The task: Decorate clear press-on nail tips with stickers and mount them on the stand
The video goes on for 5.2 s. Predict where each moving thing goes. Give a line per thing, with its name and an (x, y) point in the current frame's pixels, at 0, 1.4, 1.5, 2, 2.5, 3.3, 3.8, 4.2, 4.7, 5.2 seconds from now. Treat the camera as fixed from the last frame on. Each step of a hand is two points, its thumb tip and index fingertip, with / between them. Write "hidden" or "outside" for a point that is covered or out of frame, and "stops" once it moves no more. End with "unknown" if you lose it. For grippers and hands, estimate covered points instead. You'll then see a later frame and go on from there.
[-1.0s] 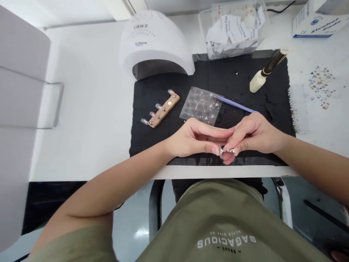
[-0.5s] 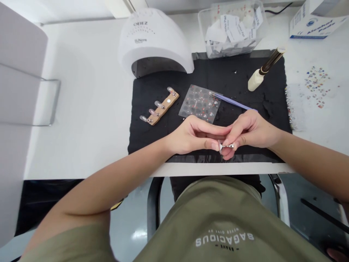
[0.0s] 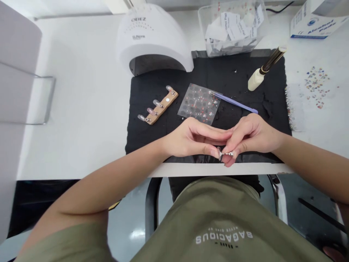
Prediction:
sticker-decorated nail tip on metal peg: (221, 154) (234, 120) (229, 120) (233, 107) (245, 104) (241, 104) (239, 97) (232, 100) (232, 101) (229, 99)
clear nail tip on metal peg: (156, 103) (156, 103) (156, 103) (156, 103) (156, 103) (156, 95) (155, 91) (196, 96) (212, 105) (212, 106)
wooden nail tip stand: (162, 107) (162, 107) (162, 107) (162, 107) (162, 107) (161, 106) (161, 97) (202, 101) (216, 108) (217, 108)
left hand: (219, 164)/(234, 137) (223, 135)/(226, 112) (225, 133)/(226, 116) (225, 129)/(223, 116) (170, 118)/(138, 49) (154, 113)/(160, 85) (159, 108)/(156, 76) (198, 118)/(186, 88) (206, 123)/(198, 97) (207, 123)/(202, 100)
right hand: (233, 159)/(227, 150) (236, 124)/(238, 116) (232, 123)/(234, 116) (237, 111)/(235, 107) (236, 111)/(241, 104) (233, 111)/(239, 106) (232, 104)/(238, 101) (226, 106)/(228, 101) (228, 102)/(226, 100) (227, 103)/(227, 97)

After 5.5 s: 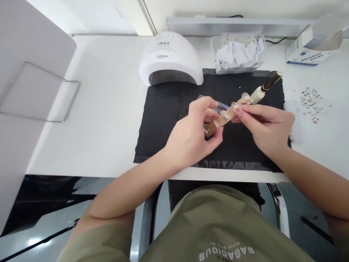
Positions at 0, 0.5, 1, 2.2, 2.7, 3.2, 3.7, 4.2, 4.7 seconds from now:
sticker-decorated nail tip on metal peg: (237, 108) (234, 103) (237, 107) (208, 90) (189, 89) (185, 95) stops
clear nail tip on metal peg: (225, 115) (223, 113) (227, 115) (236, 117) (236, 117) (234, 116) (230, 125) (227, 131) (226, 129)
wooden nail tip stand: (226, 117) (225, 116) (231, 116) (204, 102) (185, 100) (181, 104) stops
left hand: (214, 129)/(217, 110) (217, 130)/(210, 107) (218, 130)/(213, 112) (200, 116)/(187, 95) (180, 109)/(172, 91) (173, 114)/(173, 92) (209, 122)/(208, 112) (227, 138)/(225, 135) (205, 127)/(203, 114)
right hand: (233, 112)/(237, 107) (235, 113)/(238, 106) (226, 125)/(223, 118) (233, 123)/(231, 118) (235, 121)/(230, 120) (234, 120)/(231, 117) (228, 127)/(226, 124) (227, 134)/(223, 132) (226, 133)/(225, 132)

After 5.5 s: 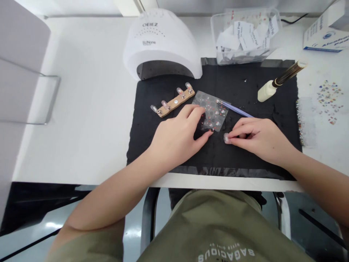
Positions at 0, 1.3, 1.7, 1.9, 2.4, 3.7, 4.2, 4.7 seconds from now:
purple tweezers: (239, 111) (240, 107) (242, 96) (243, 91) (243, 99) (251, 93) (311, 62) outside
clear nail sticker sheet: (209, 111) (214, 112) (213, 111) (213, 111) (212, 109) (219, 102) (230, 89) (231, 85)
left hand: (203, 131)/(201, 112) (198, 124)/(201, 108) (200, 124)/(194, 100) (204, 131)/(196, 103) (202, 127)/(197, 104) (203, 124)/(209, 100) (224, 126)/(208, 124) (229, 118)/(218, 117)
right hand: (225, 140)/(224, 142) (244, 111)/(242, 115) (250, 104)/(247, 110) (244, 102)/(243, 106) (238, 100)/(244, 109) (233, 113)/(252, 107) (257, 107)/(275, 103) (263, 116)/(275, 125)

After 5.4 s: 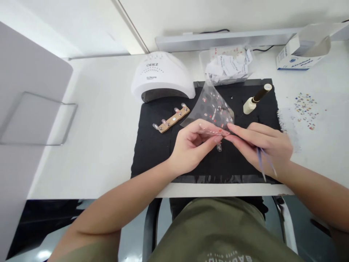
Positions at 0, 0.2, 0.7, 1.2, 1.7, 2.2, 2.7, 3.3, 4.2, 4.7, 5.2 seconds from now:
purple tweezers: (263, 158) (261, 160) (270, 174) (269, 179) (274, 179) (260, 175) (256, 180) (255, 183) (252, 185) (275, 118) (265, 121)
clear nail sticker sheet: (210, 114) (207, 120) (208, 122) (214, 120) (209, 124) (219, 124) (204, 131) (202, 130) (203, 126) (220, 108) (234, 112)
left hand: (224, 139)/(221, 138) (222, 140)/(217, 132) (224, 145)/(219, 135) (222, 144)/(215, 146) (222, 146)/(217, 146) (224, 146)/(217, 146) (223, 150)/(217, 145) (223, 147)/(215, 147) (222, 147)/(217, 145) (223, 143)/(213, 132) (225, 148)/(194, 115)
right hand: (229, 134)/(220, 130) (227, 136)/(220, 134) (228, 140)/(221, 140) (227, 141)/(221, 144) (227, 144)/(228, 147) (228, 141)/(221, 142) (229, 143)/(221, 147) (230, 145)/(223, 148) (229, 145)/(226, 154) (230, 137)/(234, 101) (229, 143)/(228, 132)

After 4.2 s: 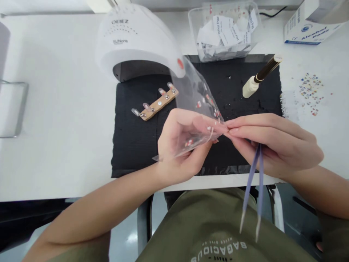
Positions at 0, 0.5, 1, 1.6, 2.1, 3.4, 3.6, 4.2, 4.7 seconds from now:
purple tweezers: (255, 182) (291, 97) (276, 102) (272, 100) (273, 103) (274, 108) (268, 113) (264, 119) (266, 126)
clear nail sticker sheet: (194, 109) (217, 82) (236, 89) (256, 87) (273, 90) (266, 101) (273, 99) stops
left hand: (218, 137)/(212, 134) (221, 131)/(208, 116) (222, 137)/(178, 89) (227, 138)/(227, 117) (220, 129)/(233, 122) (217, 130)/(232, 122) (217, 131)/(233, 125) (218, 135)/(229, 136) (217, 138)/(235, 138)
right hand: (226, 134)/(223, 145) (229, 124)/(236, 73) (227, 132)/(227, 117) (231, 124)/(234, 119) (223, 130)/(227, 123) (226, 138)/(234, 128) (221, 142)/(228, 129) (222, 138)/(220, 135) (224, 138)/(217, 142)

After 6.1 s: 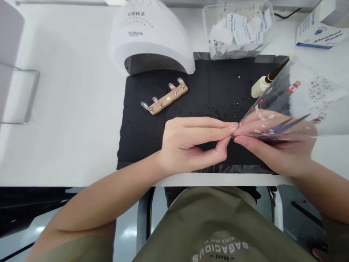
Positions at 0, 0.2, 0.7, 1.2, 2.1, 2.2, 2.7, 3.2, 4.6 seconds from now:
purple tweezers: (281, 127) (279, 125) (283, 110) (283, 114) (287, 119) (289, 119) (283, 115) (287, 102) (251, 116)
clear nail sticker sheet: (289, 102) (290, 101) (285, 86) (291, 91) (293, 95) (292, 94) (265, 93) (203, 56) (219, 63)
left hand: (224, 136)/(240, 141) (225, 137)/(241, 141) (240, 144)/(252, 130) (231, 139)/(254, 134) (237, 139)/(256, 138) (235, 137)/(252, 133) (236, 133)/(237, 114) (220, 112)/(208, 109) (217, 115)/(212, 110)
right hand: (231, 141)/(234, 142) (231, 139)/(230, 146) (242, 134)/(237, 132) (234, 141)/(238, 136) (236, 142)/(237, 141) (236, 142)/(237, 141) (239, 143)/(240, 140) (285, 117)/(270, 85) (251, 119)/(242, 113)

